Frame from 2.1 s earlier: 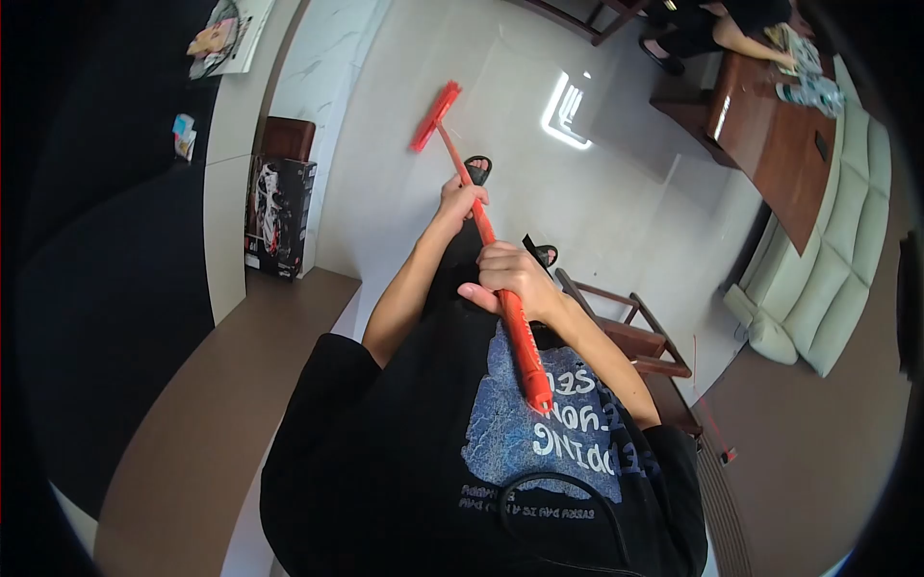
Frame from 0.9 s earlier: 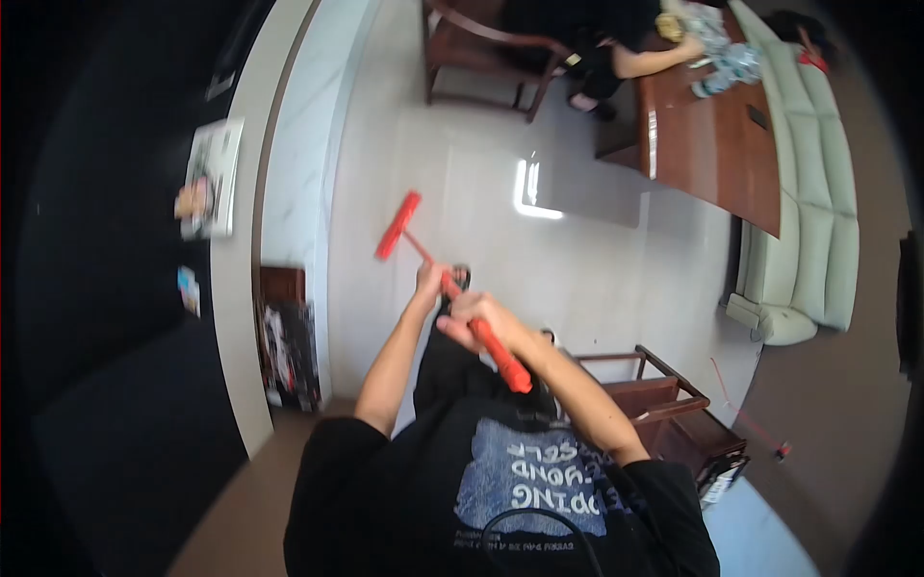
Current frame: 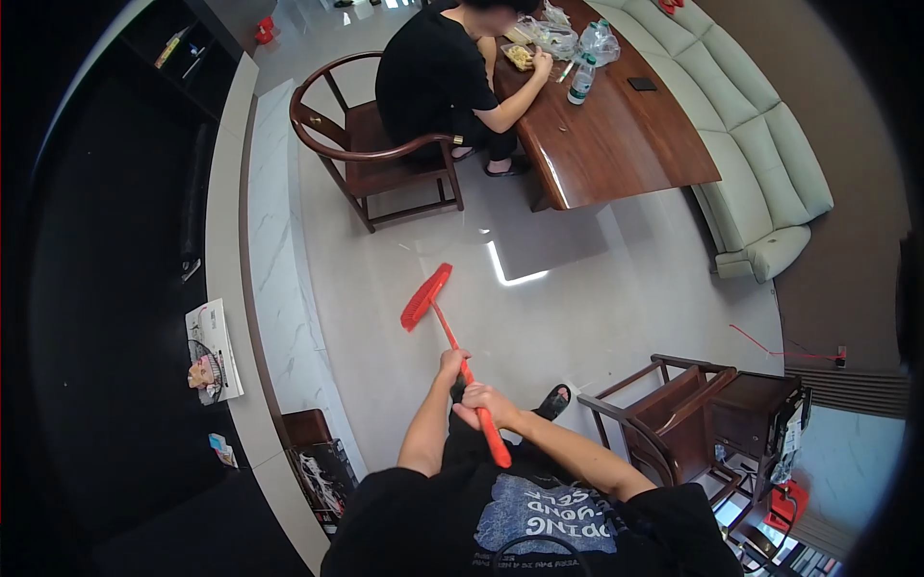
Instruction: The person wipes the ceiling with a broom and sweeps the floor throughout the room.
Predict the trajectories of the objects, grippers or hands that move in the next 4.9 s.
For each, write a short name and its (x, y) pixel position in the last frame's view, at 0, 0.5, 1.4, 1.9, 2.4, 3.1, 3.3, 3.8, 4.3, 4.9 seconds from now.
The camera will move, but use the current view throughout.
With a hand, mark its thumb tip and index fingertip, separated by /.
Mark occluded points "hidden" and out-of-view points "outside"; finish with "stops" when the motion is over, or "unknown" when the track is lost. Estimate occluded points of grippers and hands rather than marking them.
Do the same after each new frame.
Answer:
red broom: (463, 366) (534, 382) (569, 406) (587, 378) (603, 425) (610, 438) (615, 443) (650, 417) (618, 459) (483, 414)
left hand: (466, 355)/(464, 357) (532, 374)/(530, 375) (562, 399)/(559, 397) (579, 363)/(577, 363) (591, 413)/(589, 411) (594, 427)/(592, 427) (600, 430)/(594, 428) (644, 402)/(640, 398) (604, 442)/(601, 438) (497, 395)/(492, 401)
right hand: (459, 409)/(478, 412) (555, 412)/(564, 427) (597, 439)/(601, 456) (595, 397)/(603, 413) (611, 460)/(618, 476) (632, 460)/(627, 479) (644, 464)/(638, 479) (663, 433)/(659, 449) (636, 481)/(632, 500) (636, 496)/(656, 461)

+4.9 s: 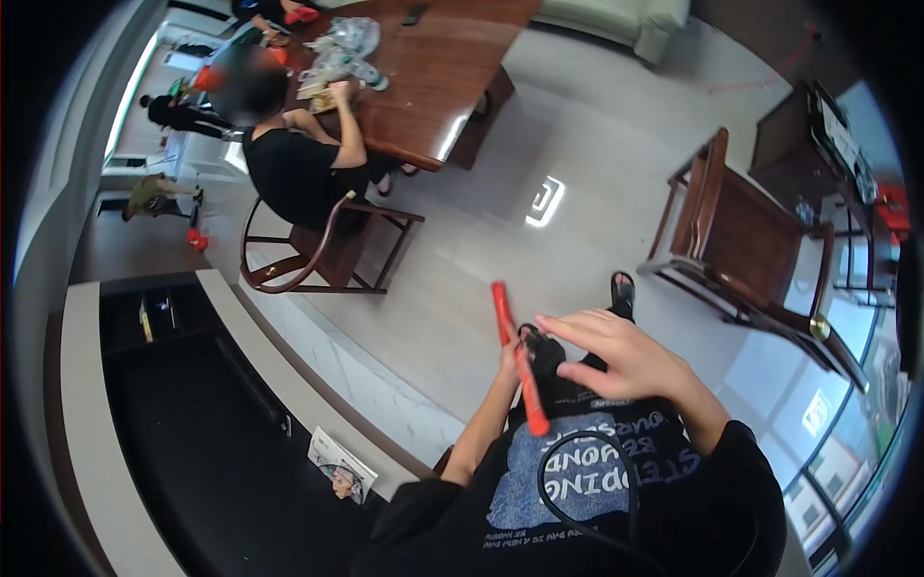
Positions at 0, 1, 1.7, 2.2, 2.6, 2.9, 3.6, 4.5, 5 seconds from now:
red broom: (521, 361) (448, 421) (323, 405) (205, 337) (196, 288) (188, 268) (150, 235) (169, 199) (191, 199)
left hand: (520, 337)/(521, 345) (454, 419)/(457, 421) (317, 390)/(322, 388) (224, 327)/(229, 330) (220, 297)/(226, 295) (221, 304)/(227, 304) (207, 242)/(207, 235) (186, 207)/(185, 206) (189, 206)/(189, 204)
right hand: (569, 377)/(548, 331) (434, 392)/(425, 370) (238, 417)/(219, 406) (185, 366)/(188, 358) (198, 292)/(203, 292) (186, 256)/(191, 262) (148, 235)/(151, 232) (151, 189)/(154, 188) (143, 180)/(142, 185)

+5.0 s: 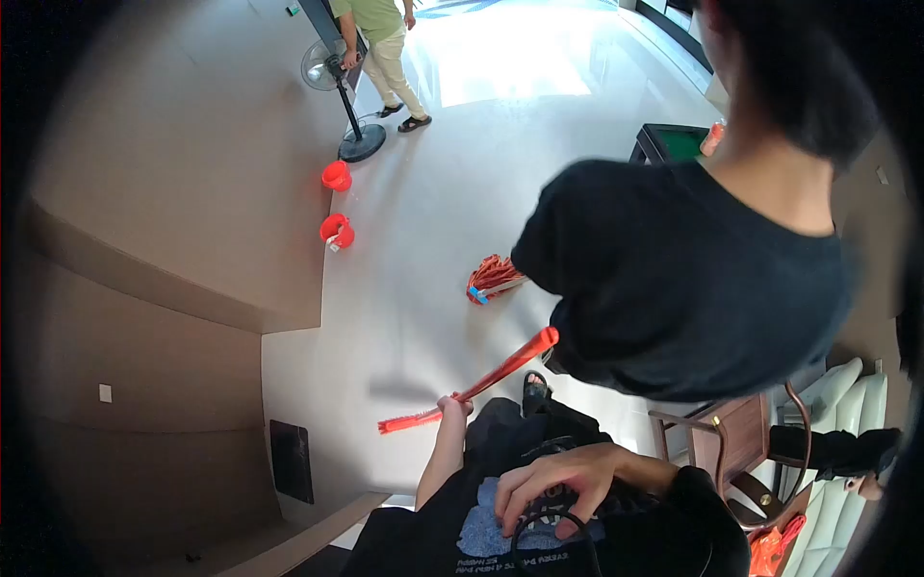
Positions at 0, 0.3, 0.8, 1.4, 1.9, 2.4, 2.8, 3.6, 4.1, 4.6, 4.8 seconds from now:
red broom: (469, 394) (462, 380) (451, 380) (456, 367) (465, 366) (465, 366) (444, 367) (394, 384) (357, 319) (338, 241) (336, 229)
left hand: (445, 398)/(450, 393) (440, 391)/(445, 384) (425, 389)/(430, 384) (434, 378)/(441, 375) (438, 370)/(446, 371) (447, 360)/(454, 363) (431, 371)/(440, 370) (397, 394)/(402, 391) (368, 337)/(379, 335) (357, 258)/(360, 266) (372, 241)/(370, 248)
right hand: (563, 535)/(514, 532) (543, 473)/(509, 478) (473, 454)/(460, 447) (473, 356)/(477, 335) (484, 350)/(501, 370) (495, 352)/(505, 369) (468, 352)/(478, 365) (376, 357)/(384, 357) (329, 283)/(331, 282) (317, 192)/(327, 194) (303, 189)/(320, 195)

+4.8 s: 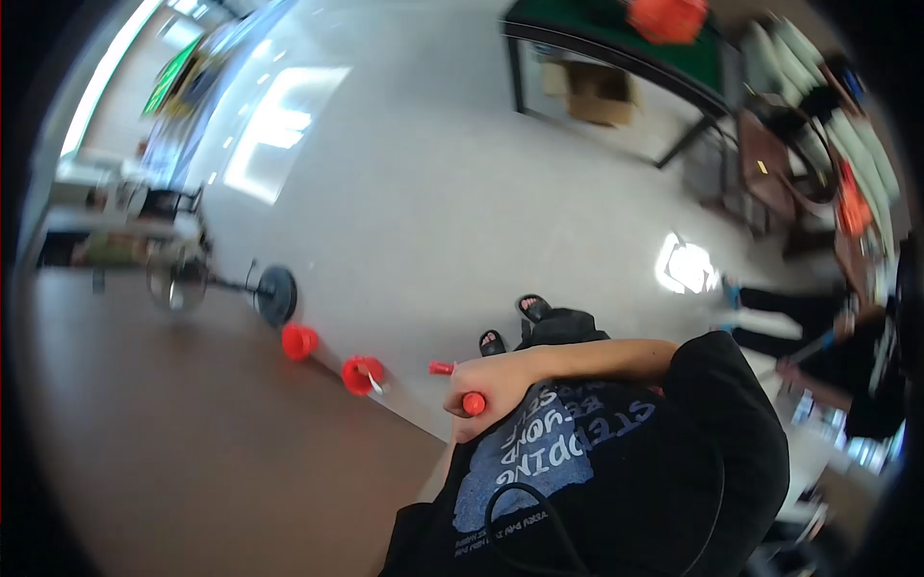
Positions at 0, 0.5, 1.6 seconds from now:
red broom: (465, 395) (501, 338) (661, 392)
left hand: (459, 354)/(467, 361) (500, 305)/(499, 308) (644, 356)/(643, 363)
right hand: (463, 432)/(484, 409) (493, 398)/(513, 412) (693, 472)/(677, 483)

